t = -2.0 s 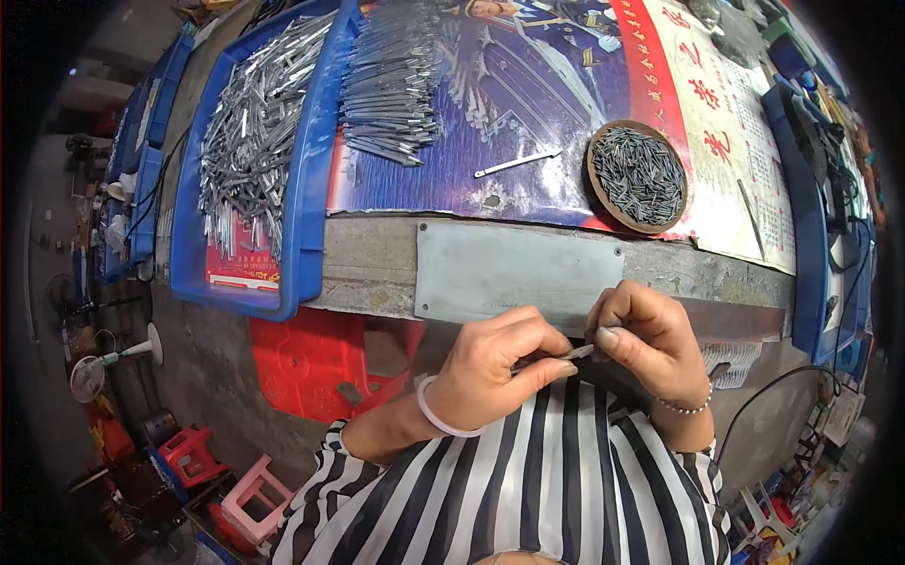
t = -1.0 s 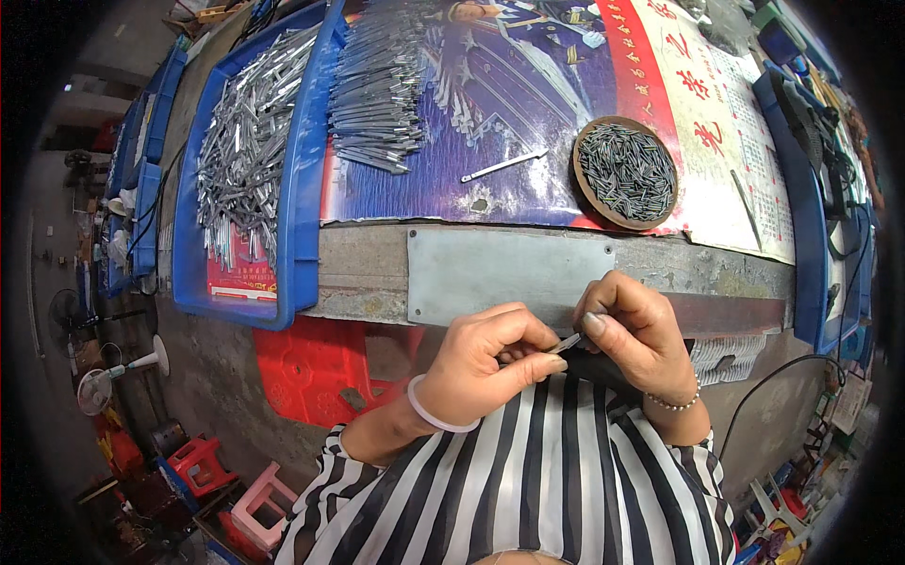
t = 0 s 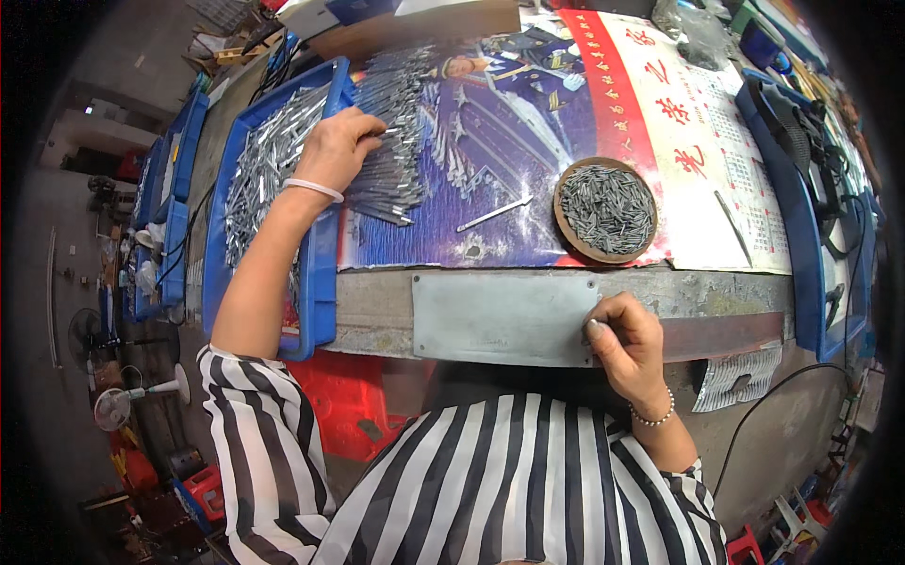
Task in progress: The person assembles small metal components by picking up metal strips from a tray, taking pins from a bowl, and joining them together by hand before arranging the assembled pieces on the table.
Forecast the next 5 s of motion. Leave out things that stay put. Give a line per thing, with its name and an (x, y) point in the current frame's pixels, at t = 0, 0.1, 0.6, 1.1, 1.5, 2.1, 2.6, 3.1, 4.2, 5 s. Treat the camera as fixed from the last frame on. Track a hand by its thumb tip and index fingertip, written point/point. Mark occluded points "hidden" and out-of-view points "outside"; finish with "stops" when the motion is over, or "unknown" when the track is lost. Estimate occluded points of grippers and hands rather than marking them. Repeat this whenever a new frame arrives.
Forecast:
silver metal strip: (495, 213) (495, 213) (510, 205) (483, 219) (487, 362) (525, 361) (545, 326) (518, 315) (536, 339) (551, 372)
small dark metal pin: hidden hidden hidden hidden hidden hidden (613, 196) (555, 293) (555, 333) hidden
left hand: (374, 138)/(378, 126) (373, 140)/(377, 128) (490, 215)/(504, 191) (460, 238)/(476, 213) (479, 370)/(488, 358) (519, 375)/(529, 359) (542, 347)/(554, 337) (537, 325)/(549, 329) (530, 350)/(538, 337) (541, 380)/(544, 365)
right hand: (588, 326)/(596, 326) (585, 329)/(594, 330) (585, 329)/(592, 328) (594, 317)/(600, 312) (614, 216)/(612, 193) (623, 206)/(625, 191) (612, 206)/(619, 193) (555, 309)/(564, 292) (565, 340)/(560, 331) (575, 365)/(574, 350)

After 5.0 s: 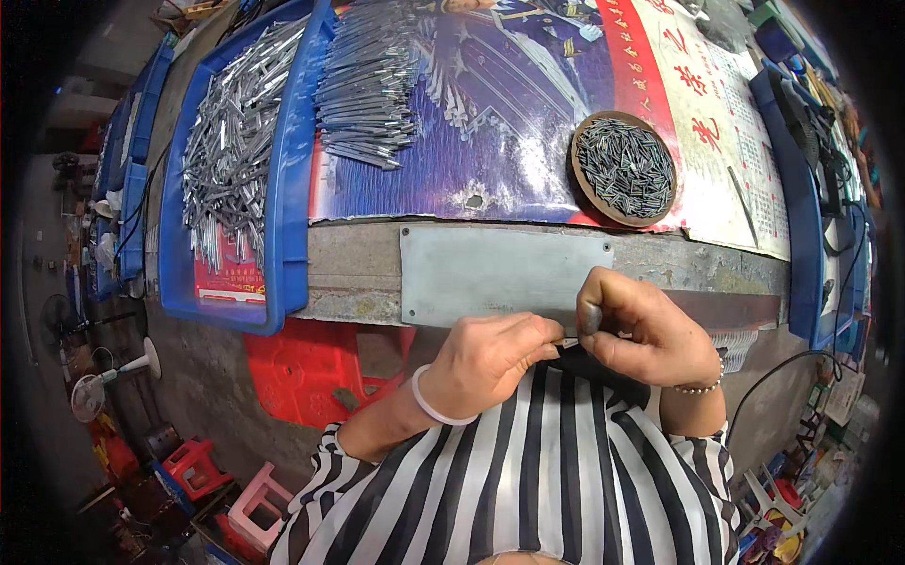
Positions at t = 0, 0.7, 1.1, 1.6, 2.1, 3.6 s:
silver metal strip: (564, 343) (561, 326) (380, 105) (377, 39) hidden hidden
left hand: (549, 351)/(554, 335) (541, 333)/(546, 318) (364, 126)/(376, 105) (366, 45)/(371, 34) (461, 169)/(475, 148) (286, 285)/(273, 280)
right hand: (593, 337)/(593, 321) (588, 306)/(594, 317) (616, 286)/(625, 289) (604, 298)/(616, 298) (607, 299)/(616, 297) (640, 274)/(640, 284)

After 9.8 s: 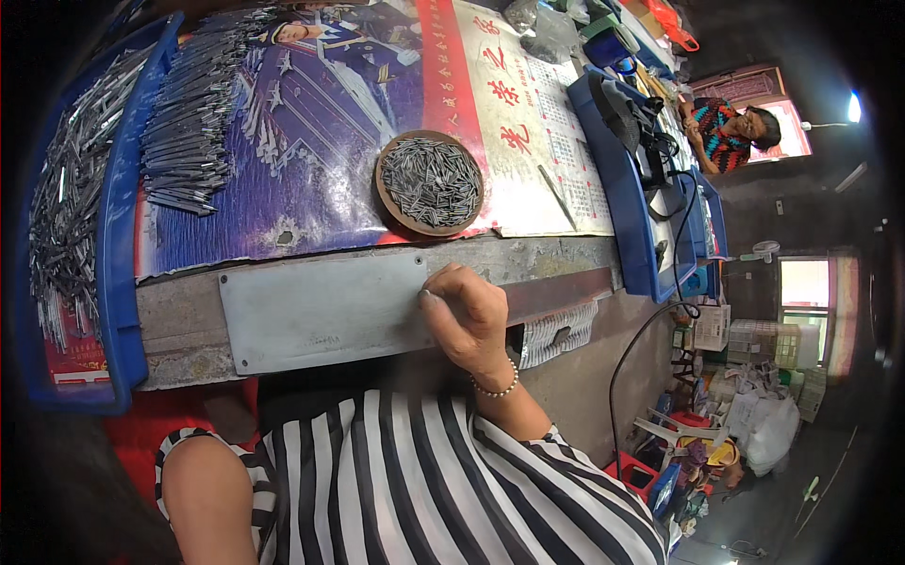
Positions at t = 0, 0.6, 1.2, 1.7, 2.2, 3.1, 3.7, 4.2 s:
silver metal strip: hidden hidden hidden hidden hidden (289, 362) (306, 363) (336, 362)
right hand: (413, 300)/(421, 299) (408, 307)/(413, 305) (411, 301)/(419, 301) (404, 299)/(414, 302) (400, 307)/(409, 304) (400, 184)/(403, 169) (404, 163)/(409, 162) (407, 269)/(402, 263)

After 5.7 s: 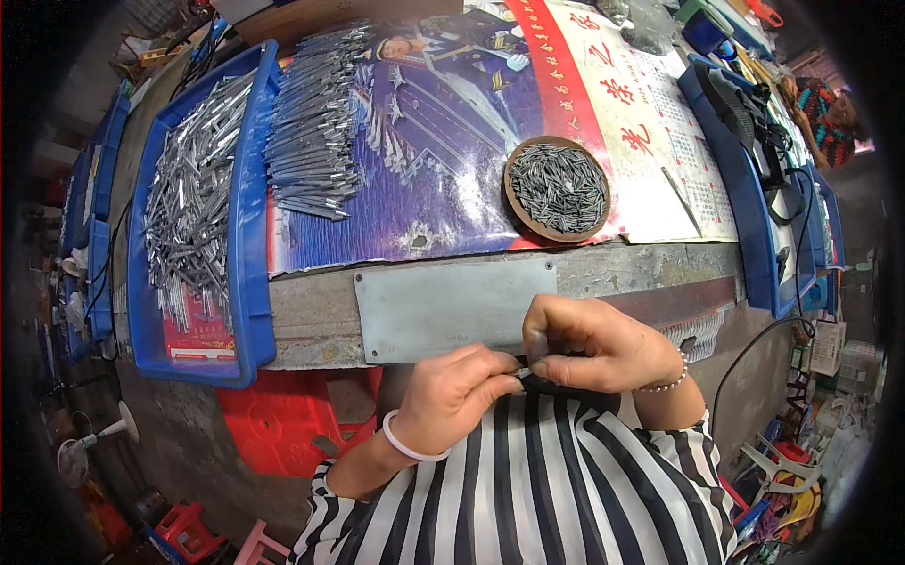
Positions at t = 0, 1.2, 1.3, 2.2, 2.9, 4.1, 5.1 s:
silver metal strip: (520, 373) (316, 90) (329, 88) hidden hidden hidden hidden
left hand: (513, 380)/(512, 368) (301, 100)/(305, 86) (318, 97)/(323, 83) (241, 138)/(242, 121) (240, 324)/(229, 326) (176, 319)/(179, 315) (430, 334)/(429, 323)
right hand: (538, 372)/(535, 353) (549, 316)/(561, 318) (551, 316)/(561, 314) (564, 316)/(570, 315) (573, 303)/(580, 308) (550, 315)/(560, 315) (549, 187)/(546, 165)

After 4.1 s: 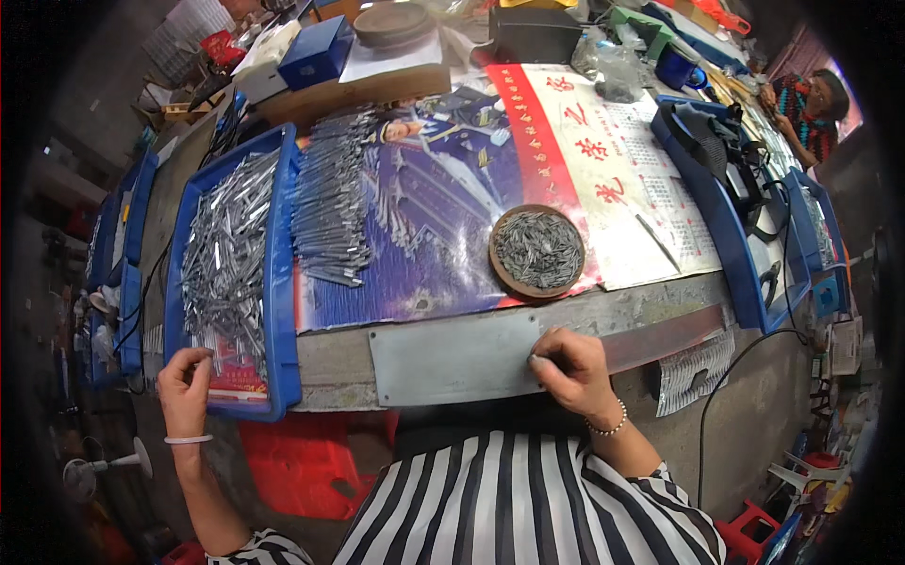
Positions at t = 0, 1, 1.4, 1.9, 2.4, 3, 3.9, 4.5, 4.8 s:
silver metal strip: hidden (417, 383) (411, 374) (410, 381) (420, 378) (429, 377) (455, 380) (483, 375) (491, 380)
small dark metal pin: hidden hidden hidden hidden hidden hidden hidden (526, 301) (501, 343)
left hand: (210, 365)/(213, 362) (428, 381)/(427, 372) (431, 374)/(425, 361) (439, 383)/(428, 373) (445, 388)/(436, 375) (447, 390)/(441, 373) (468, 396)/(455, 365) (479, 389)/(478, 375) (489, 397)/(488, 385)
right hand: (533, 362)/(542, 361) (527, 251)/(523, 232) (521, 256)/(518, 239) (516, 263)/(509, 246) (522, 257)/(514, 239) (534, 246)/(527, 228) (540, 237)/(548, 227) (532, 308)/(527, 308) (505, 352)/(504, 350)

